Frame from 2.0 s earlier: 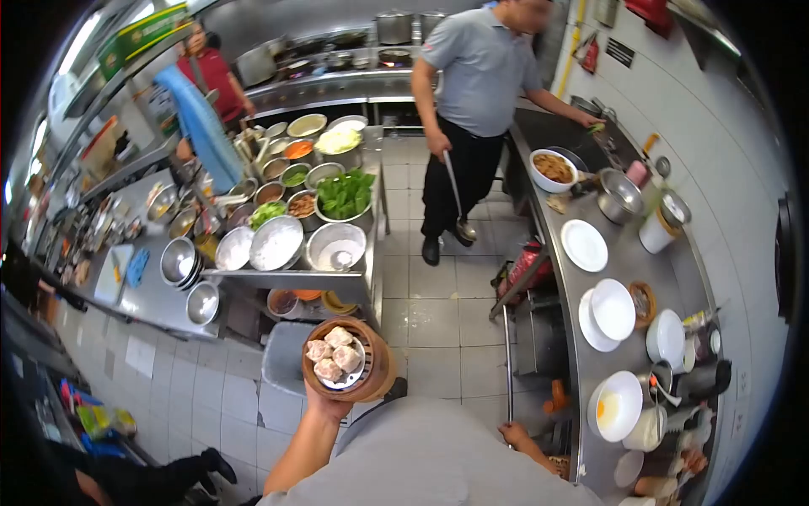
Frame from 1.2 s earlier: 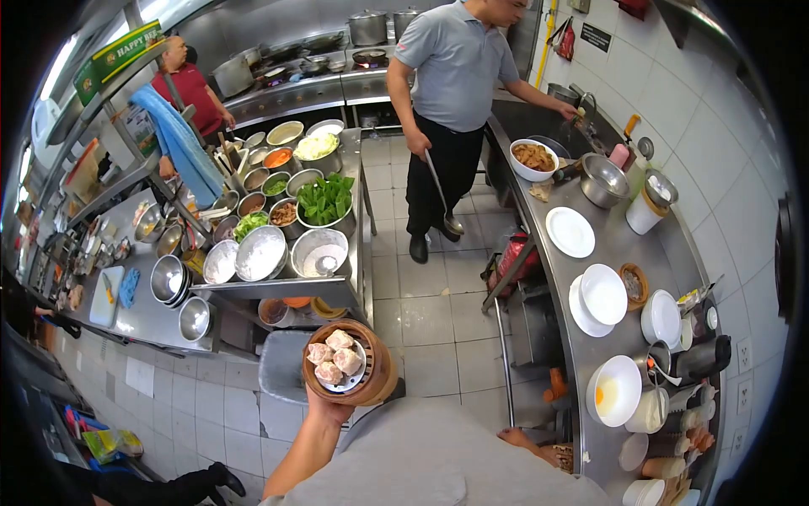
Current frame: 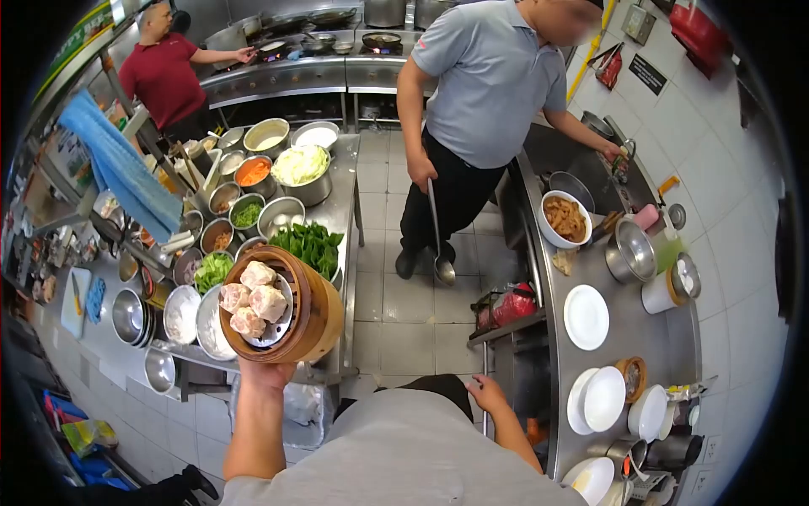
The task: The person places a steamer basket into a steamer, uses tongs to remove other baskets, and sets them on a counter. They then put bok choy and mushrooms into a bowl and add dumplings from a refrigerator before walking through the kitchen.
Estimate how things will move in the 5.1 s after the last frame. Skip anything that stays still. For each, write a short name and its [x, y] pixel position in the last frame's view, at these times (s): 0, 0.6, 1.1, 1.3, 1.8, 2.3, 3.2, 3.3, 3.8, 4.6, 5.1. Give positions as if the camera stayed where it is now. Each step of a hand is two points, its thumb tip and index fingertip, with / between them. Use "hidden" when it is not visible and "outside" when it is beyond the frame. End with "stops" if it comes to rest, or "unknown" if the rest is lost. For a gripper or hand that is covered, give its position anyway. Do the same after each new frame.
bamboo basket of raw siomai: [265, 305] [296, 188] [283, 156] [303, 146] [348, 128] [385, 115] [401, 86] [408, 78] [427, 54] [451, 35] [463, 40]
bamboo basket with dish of orange rolls: [321, 316] [343, 191] [319, 162] [336, 157] [375, 147] [407, 141] [425, 93] [431, 86] [446, 60] [464, 39] [475, 44]
left hand: [249, 307]/[273, 296] [281, 188]/[301, 178] [271, 151]/[283, 146] unknown
right hand: [466, 383]/[474, 373] [433, 235]/[429, 227] [403, 183]/[401, 179] [408, 174]/[407, 168] [462, 173]/[466, 169] [455, 176]/[458, 175] [567, 210]/[572, 217] [585, 180]/[584, 191] [534, 73]/[536, 63] [513, 41]/[515, 41] [524, 30]/[524, 29]

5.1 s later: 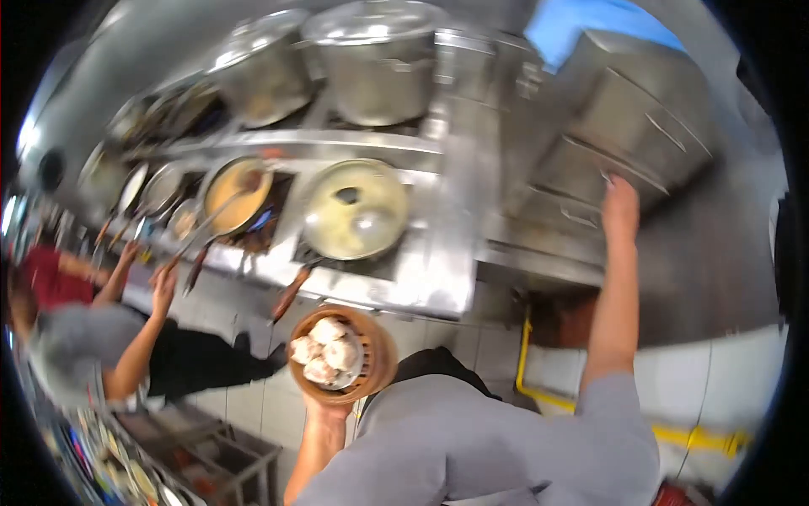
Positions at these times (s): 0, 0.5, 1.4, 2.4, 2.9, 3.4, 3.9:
bamboo basket of raw siomai: [331, 354] [337, 334] [318, 341] [339, 339] [444, 332] [465, 337] [632, 286]
bamboo basket with dish of orange rolls: [382, 353] [413, 402] [376, 360] [409, 387] [452, 418] [463, 405] [560, 297]
middle steel steamer drawer: [604, 181] [656, 304] [651, 182] [644, 170] stops
bottom steel steamer drawer: [569, 215] [569, 215] [569, 215] [615, 305] [619, 378] stops
left hand: [299, 347]/[323, 334] [317, 322]/[356, 313] [184, 304]/[187, 286] [236, 327]/[248, 310] [403, 302]/[442, 298] [419, 300]/[454, 295] [504, 255]/[526, 258]
right hand: [613, 184]/[613, 175] [668, 319]/[671, 313] [667, 187]/[672, 190] [616, 321]/[620, 319] [590, 393]/[599, 385] [499, 405]/[488, 391] [631, 332]/[637, 313]

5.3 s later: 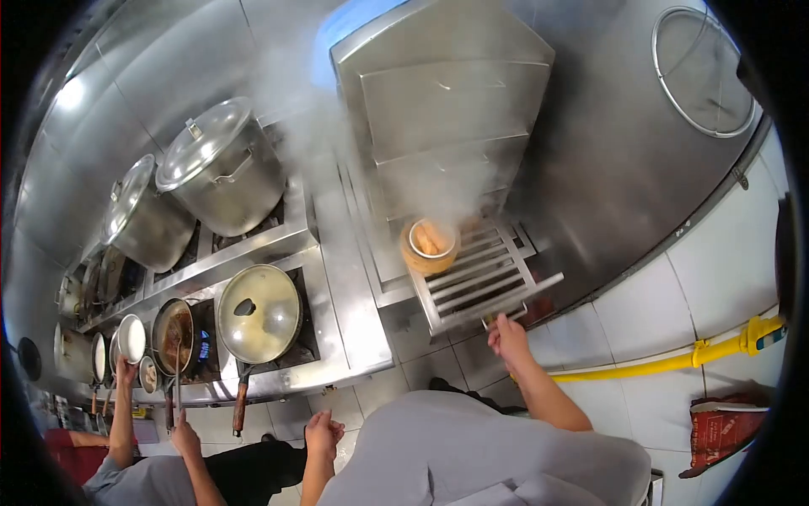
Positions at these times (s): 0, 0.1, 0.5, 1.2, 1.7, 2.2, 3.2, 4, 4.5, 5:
middle steel steamer drawer: [453, 171] [453, 171] [453, 171] [453, 171] [455, 173] [510, 270] [539, 317] stops
bottom steel steamer drawer: [498, 306] [485, 276] [450, 214] [447, 236] [447, 236] hidden hidden hidden hidden hidden
black and steel tongs: [736, 415] [736, 415] [736, 415] [736, 415] [736, 415] [736, 415] hidden hidden hidden [302, 398]
left hand: [328, 406]/[331, 408] [327, 408]/[329, 408] [346, 423]/[336, 416] [354, 424]/[350, 411] [403, 431]/[400, 415] [380, 429]/[377, 414] [374, 403]/[371, 380] [356, 410]/[359, 387] [376, 399]/[377, 371] [365, 465]/[392, 428]
right hand: [501, 310]/[488, 325] [487, 281]/[475, 299] [446, 209]/[443, 229] [457, 249]/[461, 238] [461, 180]/[462, 168] [528, 285]/[523, 281] unknown

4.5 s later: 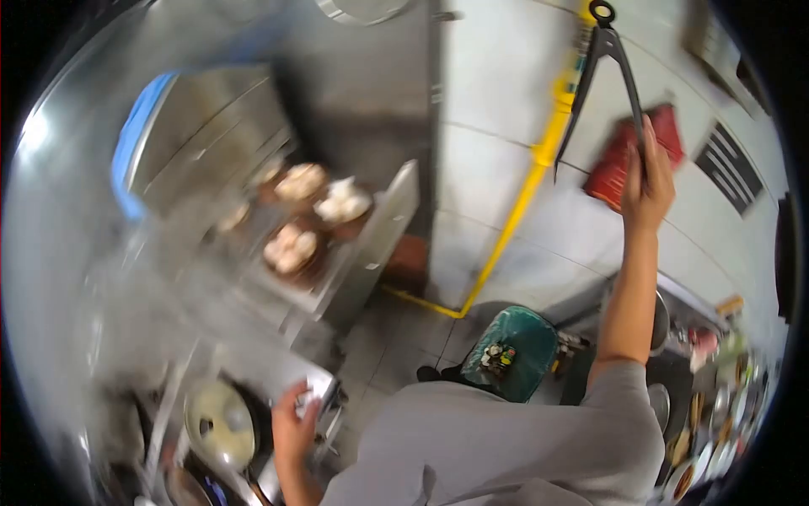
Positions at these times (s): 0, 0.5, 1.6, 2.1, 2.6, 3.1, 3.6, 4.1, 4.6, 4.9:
black and steel tongs: [607, 89] [229, 415] [122, 420] outside [129, 383] [170, 189] [230, 136] [198, 168] [182, 184] [226, 166]
dark bamboo basket of steamed siomai: [292, 252] [292, 252] [234, 344] [264, 442] [255, 324] [283, 240] stops
left hand: [317, 401]/[302, 381] [249, 402]/[262, 372] [113, 417]/[151, 401] outside [114, 371]/[159, 376] [197, 160]/[210, 172] [257, 122]/[261, 125] [225, 141]/[235, 141] [230, 154]/[235, 149] [254, 146]/[259, 155]
right hand: [630, 145]/[638, 117] [301, 387]/[265, 360] [329, 330]/[290, 312] [266, 424]/[216, 428] [335, 316]/[333, 253] [492, 326]/[496, 328] [482, 279]/[486, 260] [481, 285]/[487, 263] [471, 280]/[474, 260] [462, 280]/[465, 260]

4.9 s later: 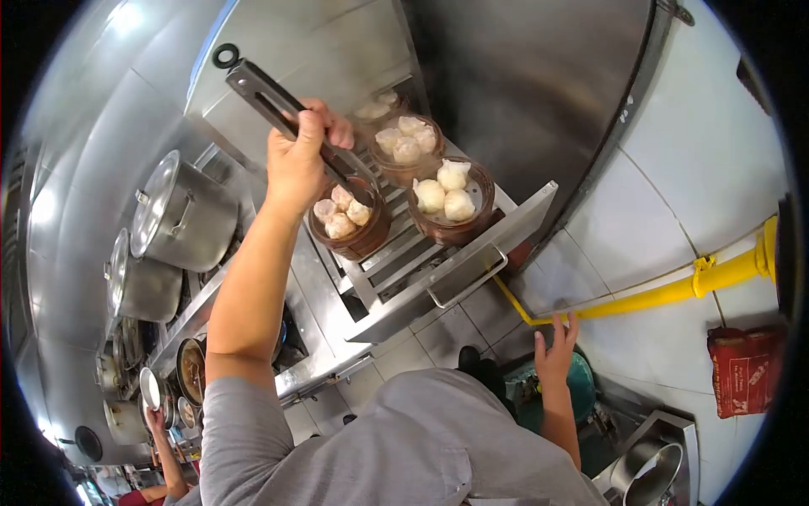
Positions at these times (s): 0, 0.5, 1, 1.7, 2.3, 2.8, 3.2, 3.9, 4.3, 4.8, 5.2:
black and steel tongs: [288, 116] [292, 139] [330, 116] outside hidden hidden hidden hidden hidden hidden hidden
dark bamboo basket of steamed siomai: [348, 218] [348, 218] [365, 245] [314, 147] outside hidden hidden hidden hidden hidden hidden
bamboo basket of three white dumplings: [449, 197] [449, 197] [451, 220] [402, 111] outside hidden hidden hidden hidden hidden hidden
left hand: [306, 115]/[327, 117] [321, 136]/[343, 116] [342, 119]/[378, 132] [238, 30]/[268, 31] unknown
right hand: [541, 331]/[557, 312] [543, 337]/[558, 319] [543, 345]/[558, 327] outside outside outside outside outside outside outside unknown

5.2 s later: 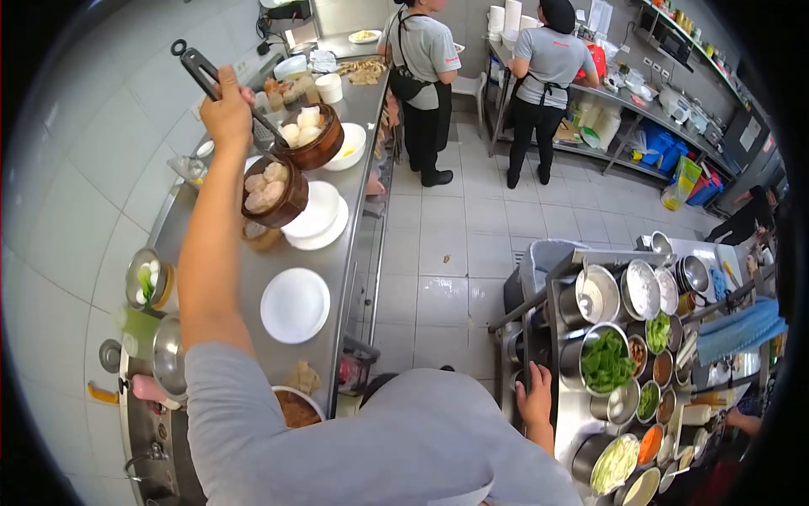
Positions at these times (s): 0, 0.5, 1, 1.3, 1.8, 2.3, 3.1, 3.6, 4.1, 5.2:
black and steel tongs: [221, 89] [336, 33] [351, 40] [342, 25] [214, 232] outside hidden hidden hidden hidden
dark bamboo basket of steamed siomai: [272, 191] [350, 115] [360, 106] [357, 101] [357, 101] [357, 101] hidden hidden hidden hidden
bamboo basket of three white dumplings: [307, 134] [378, 83] [371, 81] [364, 80] [364, 80] [364, 80] hidden hidden hidden hidden
left hand: [225, 64]/[236, 86] [343, 21]/[348, 37] [361, 37]/[357, 45] [350, 20]/[349, 25] [231, 199]/[230, 215] outside unknown

